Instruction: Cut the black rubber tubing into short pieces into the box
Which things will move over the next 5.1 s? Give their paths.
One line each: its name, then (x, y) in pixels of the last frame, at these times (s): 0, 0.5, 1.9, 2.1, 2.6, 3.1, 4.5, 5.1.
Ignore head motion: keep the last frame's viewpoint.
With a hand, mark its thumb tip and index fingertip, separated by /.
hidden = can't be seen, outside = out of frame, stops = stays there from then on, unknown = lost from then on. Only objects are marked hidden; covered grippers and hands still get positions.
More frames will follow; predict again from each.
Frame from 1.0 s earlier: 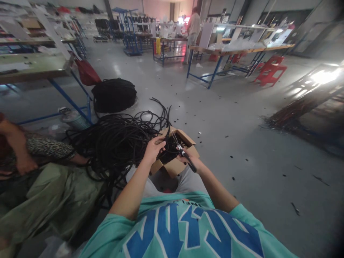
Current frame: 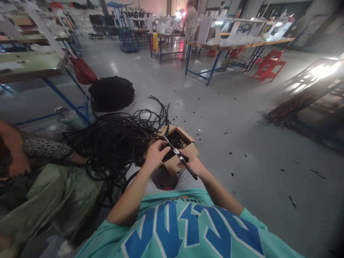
black-handled scissors: (177, 153) (176, 152) (175, 148) (174, 146) (177, 146) (176, 150) (174, 147) (174, 146)
left hand: (170, 148)/(169, 145) (169, 149)/(168, 144) (165, 140)/(166, 146) (165, 138)/(166, 144) (166, 144)/(165, 140) (169, 146)/(167, 145) (166, 143)/(167, 143) (166, 138)/(166, 143)
right hand: (178, 166)/(173, 153) (179, 164)/(172, 155) (175, 158)/(171, 151) (177, 157)/(172, 151) (178, 158)/(173, 147) (179, 163)/(172, 150) (176, 156)/(171, 151) (175, 156)/(170, 150)

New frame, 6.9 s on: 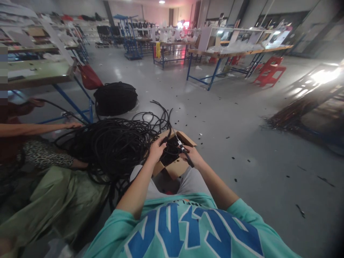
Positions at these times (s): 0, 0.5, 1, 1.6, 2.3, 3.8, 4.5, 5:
black-handled scissors: (181, 146) (178, 153) (178, 154) (178, 156) (178, 156) (178, 152) (177, 150) (175, 147)
length of black rubber tubing: (163, 141) (165, 146) (164, 147) (166, 150) (166, 150) (164, 146) (165, 143) (164, 142)
left hand: (166, 143)/(166, 138) (170, 146)/(169, 144) (171, 148)/(169, 147) (170, 151)/(171, 147) (169, 152)/(170, 147) (166, 146)/(169, 143) (166, 143)/(168, 140) (168, 143)/(170, 142)
right hand: (179, 155)/(177, 147) (179, 165)/(176, 152) unknown

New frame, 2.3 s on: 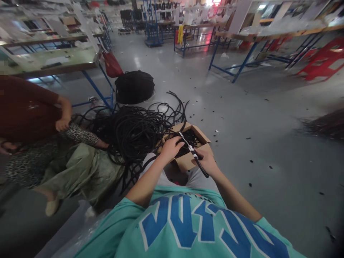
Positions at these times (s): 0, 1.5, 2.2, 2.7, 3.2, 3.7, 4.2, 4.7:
black-handled scissors: (191, 149) (192, 145) (191, 143) (189, 140) (188, 138) (195, 136) (193, 141) (194, 154)
length of black rubber tubing: (180, 141) (178, 137) (179, 134) (178, 133) (180, 130) (175, 127) (174, 130) (174, 137)
left hand: (183, 143)/(184, 139) (180, 137)/(183, 135) (180, 135)/(182, 131) (181, 134)/(183, 134) (182, 133)/(184, 132) (177, 128)/(177, 125) (177, 133)/(175, 129) (178, 138)/(178, 134)
right hand: (194, 161)/(189, 154) (189, 153)/(186, 146) (188, 151)/(187, 147) (188, 149)/(187, 144) (186, 145)/(186, 142) (191, 140)/(192, 139) (190, 147)/(188, 143) (191, 162)/(188, 153)

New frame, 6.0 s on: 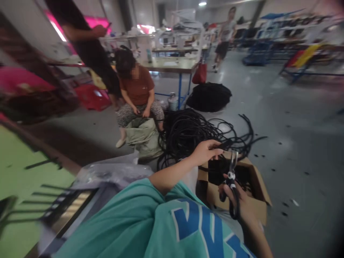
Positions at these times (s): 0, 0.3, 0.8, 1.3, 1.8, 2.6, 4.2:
black-handled scissors: hidden (231, 176) (234, 177) (238, 181) (239, 189) (245, 182) (247, 175)
length of black rubber tubing: (220, 146) (217, 148) (215, 146) (214, 147) (221, 155) (233, 162) (239, 160)
left hand: (224, 152)/(223, 148) (220, 153)/(220, 148) (215, 150)/(216, 146) (214, 149)/(215, 145) (224, 159)/(222, 155) (236, 165)/(237, 162) (241, 162)/(243, 160)

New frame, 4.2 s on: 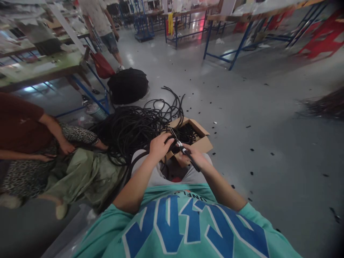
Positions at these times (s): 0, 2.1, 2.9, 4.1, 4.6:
black-handled scissors: (180, 145) (184, 149) (186, 150) (184, 147) (185, 147)
left hand: (172, 139)/(173, 135) (176, 142)/(177, 140) (176, 145)/(178, 142) (176, 139)/(176, 139) (175, 138)/(176, 140)
right hand: (179, 158)/(175, 147) (182, 162)/(181, 148) (186, 163)/(182, 149) (185, 161)/(179, 148) (187, 159)/(182, 153)

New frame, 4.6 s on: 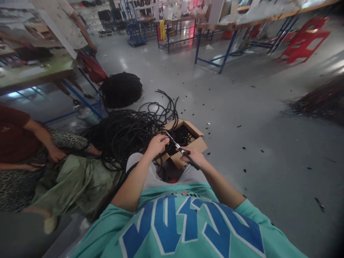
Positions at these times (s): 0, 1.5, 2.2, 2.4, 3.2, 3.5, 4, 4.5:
black-handled scissors: (178, 147) (177, 147) (176, 150) (176, 149) (176, 146) (176, 143) (176, 139) (175, 146)
left hand: (169, 139)/(170, 141) (167, 139)/(166, 138) (167, 144)/(169, 141) (167, 144)/(168, 141) (168, 139)/(169, 144) (168, 140)/(169, 136) (167, 136)/(168, 138) (166, 137)/(165, 136)
right hand: (181, 158)/(176, 153) (177, 157)/(173, 149) (178, 163)/(173, 154) (179, 162)/(174, 155) (179, 158)/(173, 152) (178, 155)/(173, 148) (177, 149)/(174, 143) (177, 158)/(172, 148)

